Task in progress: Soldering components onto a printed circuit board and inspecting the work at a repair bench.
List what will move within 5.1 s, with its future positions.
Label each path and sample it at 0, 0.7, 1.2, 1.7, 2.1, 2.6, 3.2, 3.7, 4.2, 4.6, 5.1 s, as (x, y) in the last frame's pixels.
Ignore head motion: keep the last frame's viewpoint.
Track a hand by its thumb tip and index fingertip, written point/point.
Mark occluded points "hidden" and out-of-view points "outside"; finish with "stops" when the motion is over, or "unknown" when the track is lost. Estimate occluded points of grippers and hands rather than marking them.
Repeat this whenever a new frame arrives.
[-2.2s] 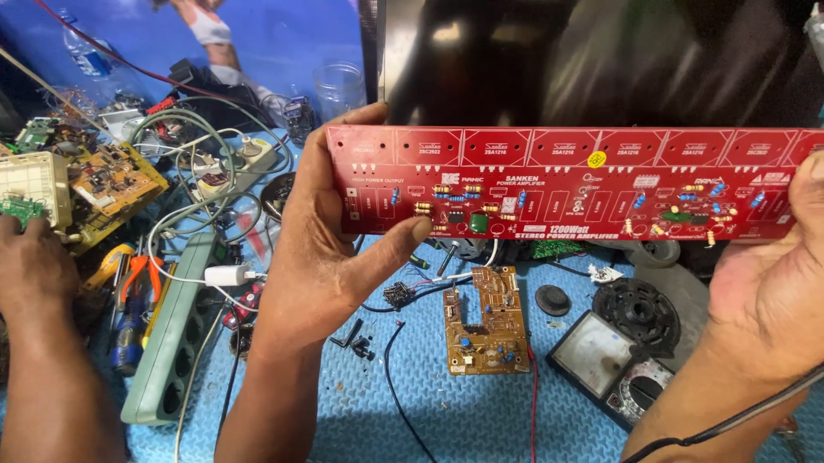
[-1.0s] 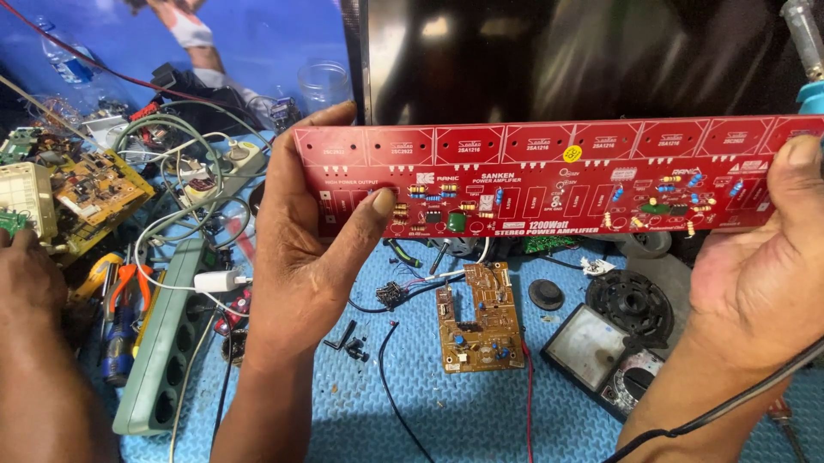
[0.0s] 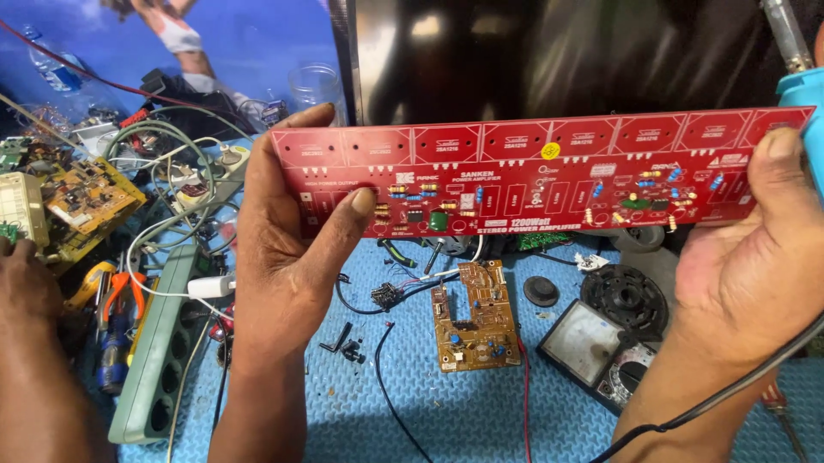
long red amplifier circuit board: (538, 177) (519, 177) (519, 176) (517, 178) (516, 178) (517, 178) (517, 178) (500, 174) (469, 195) (470, 217) (467, 225)
blue-handled soldering iron: (805, 93) (808, 116) (811, 115) (809, 117) (807, 115) (809, 115) (810, 117) (797, 122) (766, 120) (703, 130) (694, 132)
small round yellow sticker: (550, 150) (528, 151) (526, 151) (523, 152) (522, 153) (523, 153) (523, 153) (506, 148) (468, 172) hidden hidden
left hand: (361, 191)/(326, 118) (349, 185)/(300, 110) (348, 187)/(298, 110) (345, 184)/(297, 110) (343, 185)/(293, 113) (344, 184)/(294, 112) (345, 184)/(293, 112) (345, 163)/(270, 91) (441, 200)/(425, 185) (546, 261)/(542, 233) (530, 236)/(521, 247)
right hand: (775, 134)/(803, 97) (766, 142)/(816, 112) (764, 141)/(816, 112) (757, 141)/(815, 113) (755, 143)/(814, 114) (759, 144)/(816, 113) (760, 143)/(817, 114) (738, 144)/(805, 118) (697, 149)/(768, 122) (644, 164)/(695, 132) (634, 165)/(684, 135)

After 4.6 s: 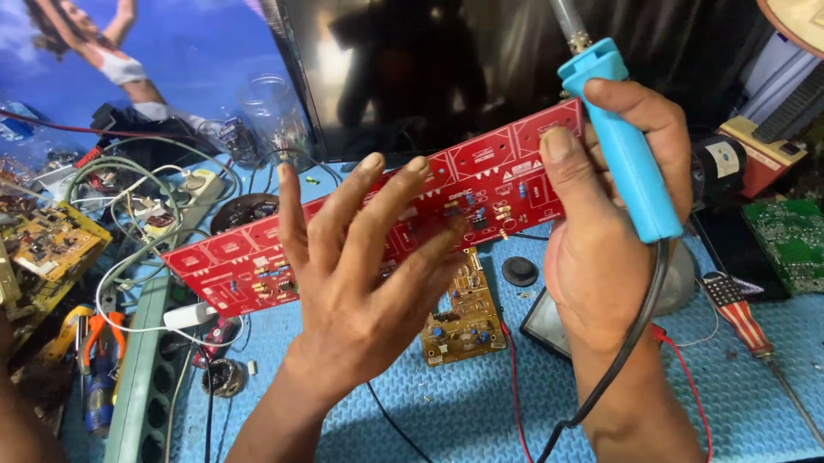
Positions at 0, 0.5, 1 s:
left hand: (469, 251)/(459, 223) (453, 226)/(444, 240) (462, 249)/(430, 228)

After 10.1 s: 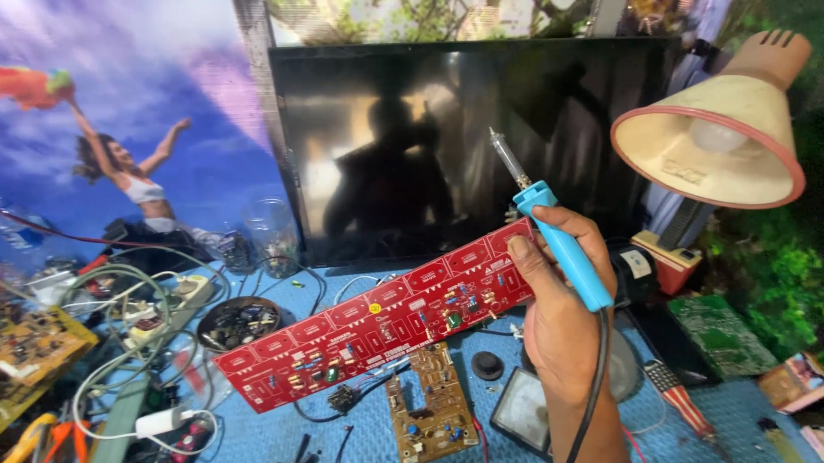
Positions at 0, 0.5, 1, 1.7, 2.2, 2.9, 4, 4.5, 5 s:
long red amplifier circuit board: (384, 324) (385, 326) (387, 331) (389, 325) (400, 313) (417, 291) (389, 293) (403, 297) (409, 296)
blue-handled soldering iron: (541, 210) (538, 212) (542, 213) (545, 211) (559, 208) (576, 199) (482, 257) (490, 250) (505, 248)
small round yellow sticker: (375, 307) (375, 310) (378, 316) (381, 310) (393, 294) (415, 271) (395, 268) (416, 273) (427, 272)
right hand: (517, 244)/(539, 215) (516, 245)/(538, 215) (519, 248)/(543, 218) (522, 244)/(546, 217) (540, 238)/(567, 212) (562, 224)/(589, 202) (426, 299)/(443, 300) (425, 289)/(449, 285) (430, 289)/(463, 282)

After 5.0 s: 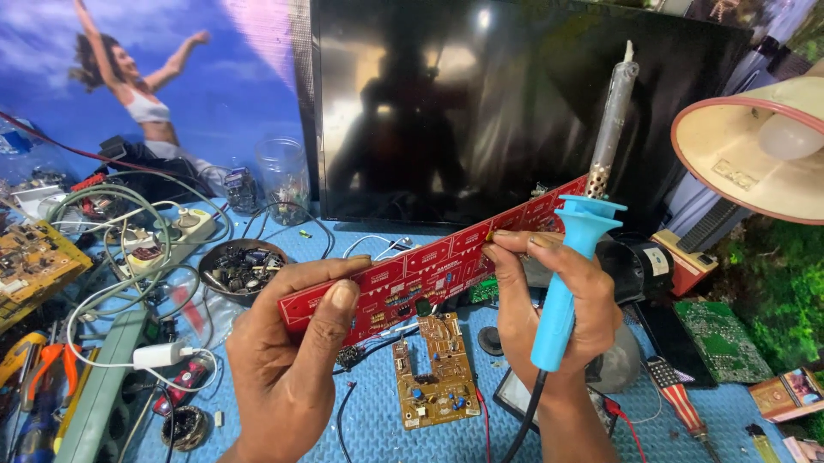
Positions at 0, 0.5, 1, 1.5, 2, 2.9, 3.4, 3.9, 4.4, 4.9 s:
long red amplifier circuit board: (471, 260) (473, 262) (477, 260) (485, 264) (497, 264) stops
blue-handled soldering iron: (587, 223) (593, 228) (609, 225) (620, 229) (652, 239) (647, 242) (639, 234) (633, 231) (651, 223) (643, 218)
small round yellow sticker: (491, 237) hidden hidden hidden (518, 240) (520, 240) (521, 240) (523, 243) (524, 238) hidden
left hand: (338, 292)/(356, 268) (347, 308)/(365, 279) (362, 318)/(382, 288) (361, 315)/(383, 285) (346, 304)/(365, 275) (374, 331)/(386, 305) (369, 323)/(386, 292) (362, 313)/(379, 284) (356, 307)/(371, 277) (396, 339)/(410, 306)
right hand: (486, 255)/(535, 253) (491, 255)/(539, 251) (504, 247)/(552, 250) (519, 253)/(552, 255) (529, 256)/(587, 270) (526, 251)/(574, 261) (531, 251)/(568, 258) (534, 252)/(558, 259) (538, 247)/(589, 256) (533, 253)/(577, 250)

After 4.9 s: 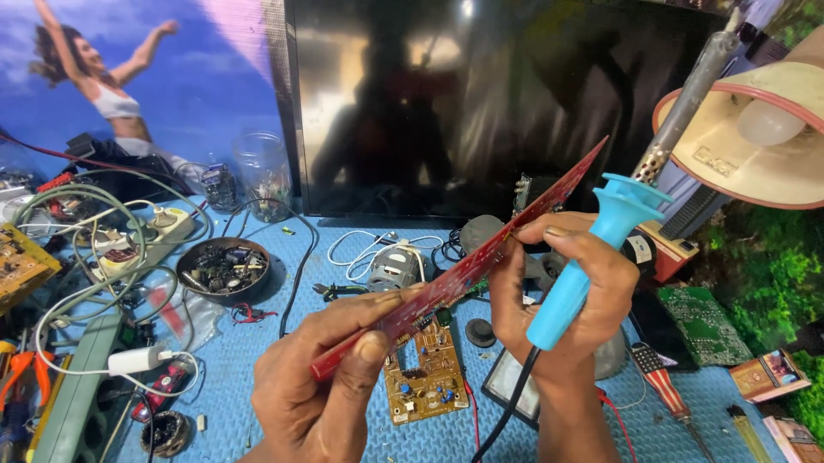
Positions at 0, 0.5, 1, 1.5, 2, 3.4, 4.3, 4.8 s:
long red amplifier circuit board: (483, 258) (487, 261) (486, 264) (486, 268) (478, 263) (473, 257) (458, 255) (453, 244)
blue-handled soldering iron: (626, 207) (622, 205) (622, 202) (624, 201) (606, 205) (573, 196) (586, 188) (588, 172)
left hand: (375, 340)/(390, 305) (391, 355)/(414, 321) (401, 360)/(420, 325) (396, 363)/(419, 328) (355, 319)/(370, 291) (332, 285)/(346, 263) (314, 245)/(336, 231) (307, 228)/(329, 217)
right hand: (516, 246)/(560, 242) (514, 247)/(553, 239) (512, 252)/(556, 237) (507, 262)/(553, 235) (505, 263)/(537, 241) (492, 248)/(518, 225) (495, 245)/(523, 227) (511, 238)/(561, 211)

